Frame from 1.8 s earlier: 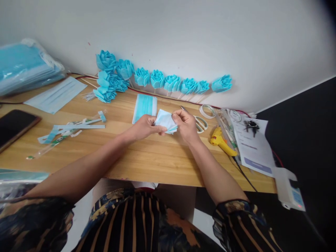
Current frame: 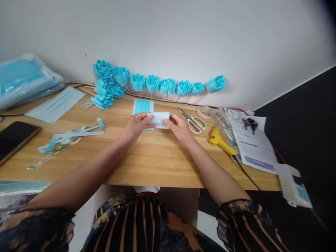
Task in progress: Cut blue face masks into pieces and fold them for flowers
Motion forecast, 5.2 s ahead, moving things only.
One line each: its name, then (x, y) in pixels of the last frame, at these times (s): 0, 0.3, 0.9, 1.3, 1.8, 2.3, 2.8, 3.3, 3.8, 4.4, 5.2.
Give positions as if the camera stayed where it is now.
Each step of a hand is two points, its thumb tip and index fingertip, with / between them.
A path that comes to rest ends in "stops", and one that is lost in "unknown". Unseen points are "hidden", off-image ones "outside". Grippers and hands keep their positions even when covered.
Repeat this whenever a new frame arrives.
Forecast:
small folded mask piece: (159, 120) (160, 122) (161, 122) (163, 123) (164, 128) (171, 137) (170, 136) (172, 136) (174, 138) stops
left hand: (157, 114)/(156, 118) (159, 116)/(158, 119) (159, 116)/(159, 120) (160, 117)/(158, 122) (163, 132)/(159, 138) (167, 135)/(153, 143) (168, 150)/(168, 148) (169, 151)/(169, 144) (169, 143)/(172, 142) (168, 143)/(167, 149) (169, 144)/(172, 144)
right hand: (163, 120)/(162, 119) (165, 119)/(167, 115) (169, 117)/(170, 120) (163, 122)/(165, 111) (166, 120)/(165, 123) (171, 130)/(170, 133) (176, 133)/(170, 129) (172, 157)/(174, 139) (192, 151)/(184, 143) (156, 109)/(150, 106) (174, 134)/(173, 134)

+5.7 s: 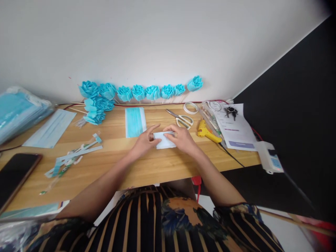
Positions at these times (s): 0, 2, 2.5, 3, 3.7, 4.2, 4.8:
flat blue and white face mask: (135, 122) (137, 122) (135, 125) (150, 112) (156, 119) (165, 116) (158, 123)
small stack of blue masks: (137, 122) (137, 122) (137, 122) (137, 122) (137, 122) (133, 131) (124, 121)
right hand: (166, 134)/(164, 133) (138, 136)/(140, 135) (142, 134)/(142, 137) (161, 117)/(161, 116) (161, 121)/(161, 120) (171, 115)/(169, 113) (164, 122)/(161, 121)

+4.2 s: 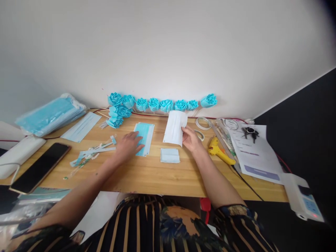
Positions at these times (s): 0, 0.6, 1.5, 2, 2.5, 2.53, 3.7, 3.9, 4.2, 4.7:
flat blue and white face mask: (175, 128) (167, 134) (163, 133) (163, 134) (163, 133) (162, 133) (160, 144) (157, 139) (158, 139) (160, 145)
small stack of blue masks: (144, 138) (134, 131) stops
left hand: (142, 144)/(142, 138) (162, 128)/(164, 134) (156, 130)/(157, 129) (158, 133)/(158, 129) (156, 131)/(157, 128) (156, 130)/(157, 128) (163, 138)/(162, 139) (160, 133)/(159, 133) (162, 135)/(159, 136) (165, 139)/(163, 139)
right hand: (180, 128)/(179, 126) (173, 134)/(171, 133) (171, 132)/(169, 136) (168, 135)/(168, 136) (171, 132)/(167, 133) (171, 132)/(168, 132) (171, 131)/(168, 131) (165, 136)/(164, 136) (166, 135)/(166, 138) (168, 133)/(166, 134)

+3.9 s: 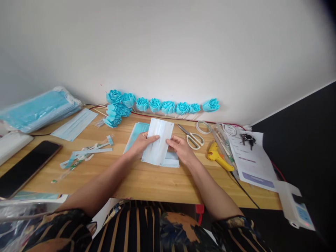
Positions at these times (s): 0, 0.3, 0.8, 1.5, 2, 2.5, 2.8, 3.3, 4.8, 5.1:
flat blue and white face mask: (158, 142) (159, 142) (160, 149) (155, 146) (160, 132) (162, 133) (165, 137) (165, 142) (166, 132) (163, 129)
left hand: (162, 136)/(159, 136) (164, 138)/(160, 139) (167, 142)/(163, 142) (156, 130)/(155, 131) (161, 137)/(158, 132) (162, 137)/(159, 132) (163, 138)/(161, 138) (165, 142)/(161, 143) (164, 141)/(163, 135) (162, 138)/(160, 134)
right hand: (167, 139)/(165, 139) (168, 139)/(167, 141) (170, 137)/(167, 137) (163, 145)/(162, 145) (167, 138)/(166, 142) (171, 137)/(166, 137) (166, 140)/(164, 139) (173, 135)/(170, 132) (171, 136)/(168, 137) (167, 140)/(166, 140)

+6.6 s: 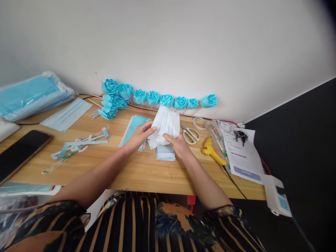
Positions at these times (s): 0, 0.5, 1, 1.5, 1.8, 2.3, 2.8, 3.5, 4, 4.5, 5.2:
flat blue and white face mask: (164, 127) (160, 137) (157, 142) (158, 144) (157, 146) (168, 129) (161, 128) (165, 115) (153, 131) (164, 140) (158, 125)
left hand: (158, 127)/(159, 126) (159, 129)/(154, 134) (160, 130)/(156, 133) (161, 131)/(157, 135) (163, 135)/(158, 139) (154, 125)/(151, 126) (144, 117)/(142, 120) (144, 117)/(152, 113) (153, 123)/(153, 120) (163, 139)/(161, 139) (144, 115)/(142, 119)
right hand: (163, 135)/(161, 132) (164, 134)/(162, 133) (165, 133)/(159, 136) (165, 133)/(163, 134) (171, 130)/(166, 128) (187, 121)/(186, 126) (179, 124)/(182, 134) (180, 123)/(178, 124) (183, 124)/(167, 123) (177, 126)/(176, 129) (173, 127)/(170, 128)

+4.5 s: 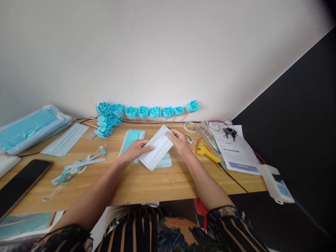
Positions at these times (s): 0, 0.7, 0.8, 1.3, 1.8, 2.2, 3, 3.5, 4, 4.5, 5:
flat blue and white face mask: (157, 148) (149, 135) (150, 135) (153, 134) stops
left hand: (155, 147)/(154, 147) (136, 128)/(135, 132) (136, 128)/(135, 133) (141, 130)/(140, 133) (141, 130)/(139, 137) (146, 134)/(144, 133) (148, 139)/(145, 134) (146, 137)/(142, 131) (148, 137)/(145, 134) (145, 136)/(139, 125) (142, 134)/(139, 127)

